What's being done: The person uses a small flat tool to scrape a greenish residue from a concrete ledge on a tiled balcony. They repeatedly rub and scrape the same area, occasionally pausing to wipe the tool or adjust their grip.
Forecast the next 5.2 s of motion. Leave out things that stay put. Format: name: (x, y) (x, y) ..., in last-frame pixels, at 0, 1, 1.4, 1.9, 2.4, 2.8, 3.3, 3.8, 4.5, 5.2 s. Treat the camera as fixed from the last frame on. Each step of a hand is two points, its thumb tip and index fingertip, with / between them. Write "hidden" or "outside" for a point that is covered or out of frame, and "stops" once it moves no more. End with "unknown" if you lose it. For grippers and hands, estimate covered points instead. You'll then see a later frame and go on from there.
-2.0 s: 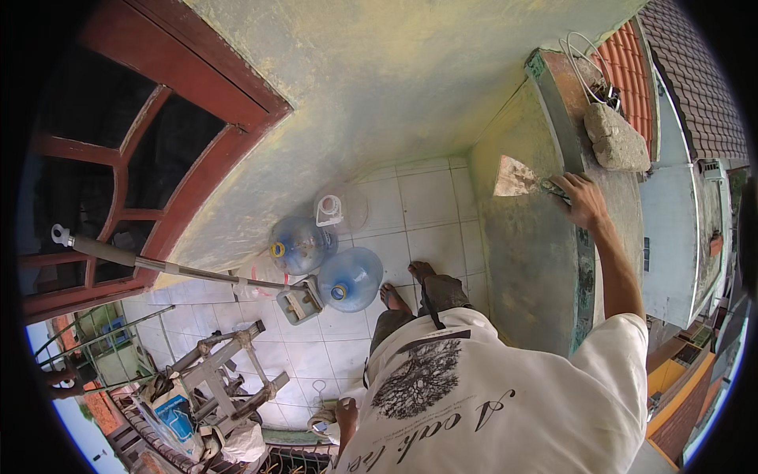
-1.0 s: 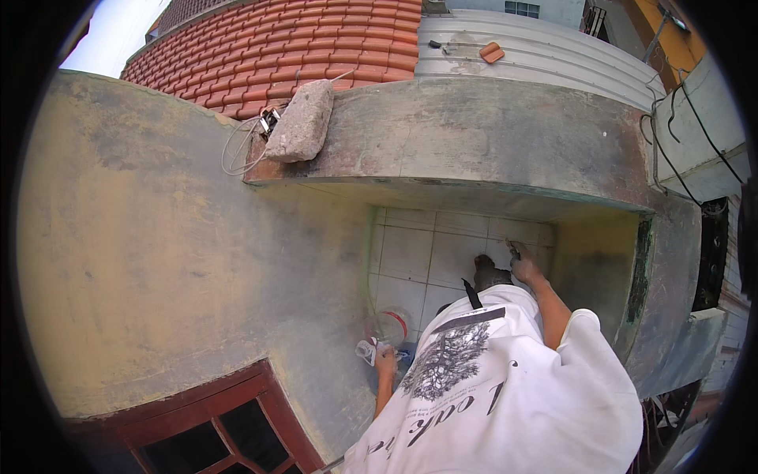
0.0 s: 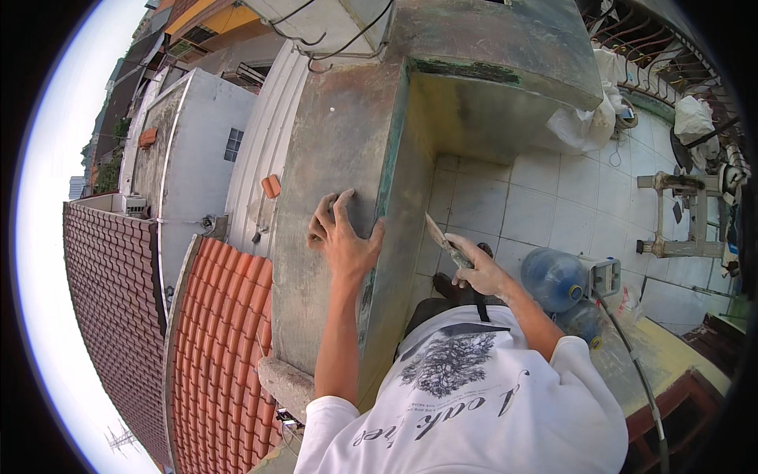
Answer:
metal putty scraper with green handle: (448, 245) (392, 281) (386, 296) (386, 287) (381, 290) (378, 305) (376, 302) (373, 298) (374, 301) (376, 285)
folded grey sandpaper: (333, 211) (334, 219) (329, 212) (324, 208) (319, 206) (318, 206) (315, 201) stops
left hand: (377, 225)/(349, 194) (348, 222)/(346, 207) (346, 216)/(336, 199) (344, 212)/(329, 198) (338, 209)/(324, 194) (338, 208)/(322, 193) (335, 202)/(316, 188) stops
right hand: (454, 272)/(446, 236) (384, 299)/(382, 267) (391, 316)/(373, 278) (385, 317)/(372, 280) (383, 313)/(371, 278) (382, 316)/(367, 282) (381, 318)/(362, 284) (379, 313)/(361, 280) stops

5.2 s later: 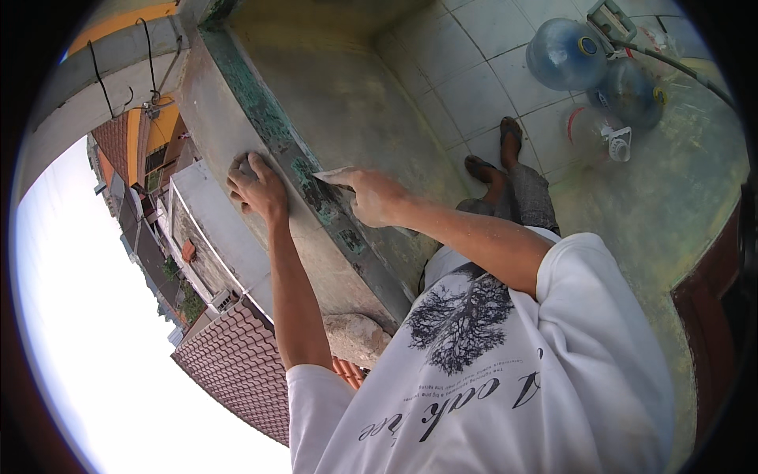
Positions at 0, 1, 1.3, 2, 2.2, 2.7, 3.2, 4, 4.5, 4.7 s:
metal putty scraper with green handle: (343, 182) (343, 189) (341, 180) (347, 201) (333, 173) (338, 182) (339, 183) (342, 197) (340, 193) (335, 182)
right hand: (367, 209)/(325, 188) (363, 208)/(323, 186) (360, 202)/(320, 176) (358, 196)/(310, 175) (364, 207)/(324, 188) (362, 207)/(322, 182) (356, 196)/(313, 175) (353, 190)/(304, 168) (368, 215)/(326, 196) (359, 207)/(319, 187)

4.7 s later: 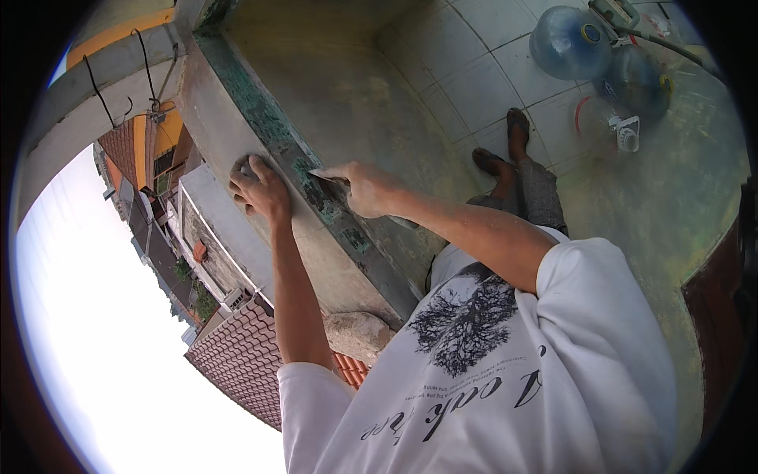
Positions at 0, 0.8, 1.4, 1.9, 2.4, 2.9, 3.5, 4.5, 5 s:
metal putty scraper with green handle: (338, 180) (329, 169) (345, 199) (345, 194) (345, 199) (356, 214) (355, 218) (356, 211) (354, 210)
folded grey sandpaper: (244, 169) (247, 173) (247, 174) (246, 171) (246, 170) (247, 172) (257, 179) stops
left hand: (255, 157)/(243, 161) (256, 159)/(244, 164) (256, 159)/(244, 165) (255, 158)/(245, 162) (256, 157)/(245, 161) (257, 157)/(245, 163) (273, 173)/(252, 160) stops
right hand: (363, 205)/(322, 185) (361, 201)/(323, 185) (371, 214)/(328, 192) (374, 220)/(329, 196) (373, 220)/(330, 198) (378, 227)/(334, 209) (375, 231)/(331, 205) (373, 214)/(328, 196) (373, 213)/(328, 197)

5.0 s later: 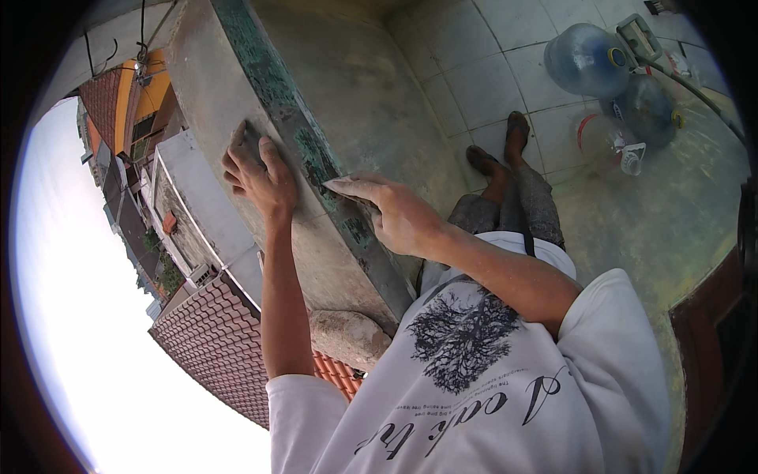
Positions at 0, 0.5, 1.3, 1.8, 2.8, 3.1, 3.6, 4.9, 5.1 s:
metal putty scraper with green handle: (358, 197) (359, 203) (357, 196) (358, 204) (343, 206) (344, 217) (389, 218) (365, 173) (378, 190)
right hand: (378, 202)/(329, 178) (377, 209)/(329, 184) (379, 210)/(330, 184) (383, 237)/(333, 195) (376, 242)/(324, 206) (372, 232)/(318, 194) (386, 224)/(349, 179) (359, 189)/(351, 179) (365, 197)/(358, 182)

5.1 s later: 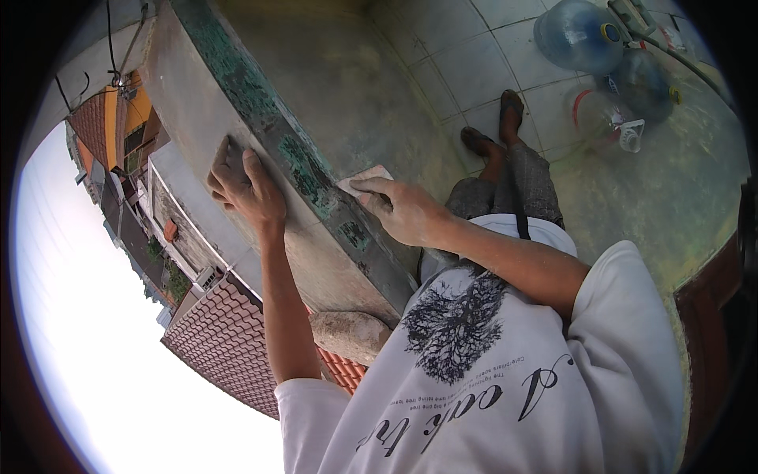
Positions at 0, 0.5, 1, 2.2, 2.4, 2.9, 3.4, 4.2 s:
metal putty scraper with green handle: (372, 188) (368, 193) (360, 191) (327, 145) (355, 178) (367, 190) (366, 182) (366, 155)
folded grey sandpaper: (231, 160) (230, 163) (225, 172) (226, 167) (230, 169) (234, 167) (245, 162) (263, 142)
left hand: (248, 151)/(223, 141) (247, 155)/(224, 145) (241, 161)/(220, 156) (246, 156)/(223, 151) (247, 155)/(222, 152) (256, 152)/(228, 149) (266, 148)/(237, 145) (278, 132)/(252, 126)
right hand: (359, 198)/(351, 181) (355, 199)/(349, 187) (347, 192)/(337, 181) (328, 170)/(317, 158) (333, 174)/(321, 152) (356, 195)/(345, 181) (357, 185)/(346, 169) (359, 167)/(330, 132)

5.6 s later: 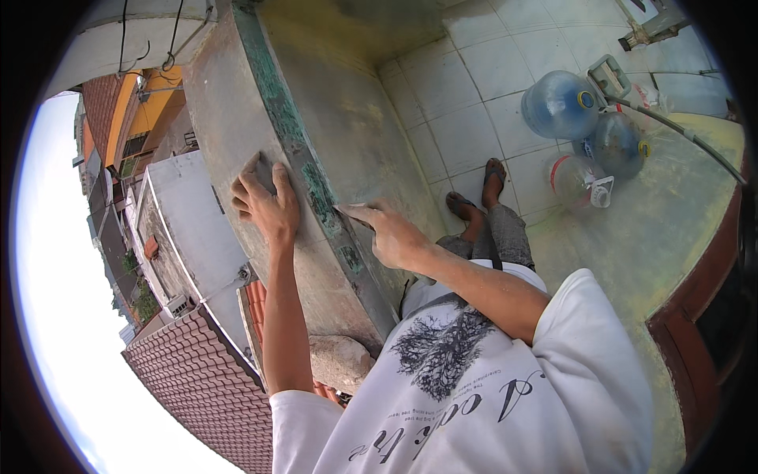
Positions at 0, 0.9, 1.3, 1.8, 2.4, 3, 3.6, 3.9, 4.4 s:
metal putty scraper with green handle: (361, 219) (358, 203) (378, 226) (366, 232) (356, 229) (352, 207) (353, 212) (352, 218) (347, 210)
right hand: (379, 234)/(340, 206) (377, 224)/(343, 193) (388, 233)/(353, 204) (382, 253)/(336, 214) (375, 241)/(332, 210) (371, 241)/(341, 212) (372, 234)/(339, 201) (370, 239)/(334, 205) (365, 236)/(331, 199)

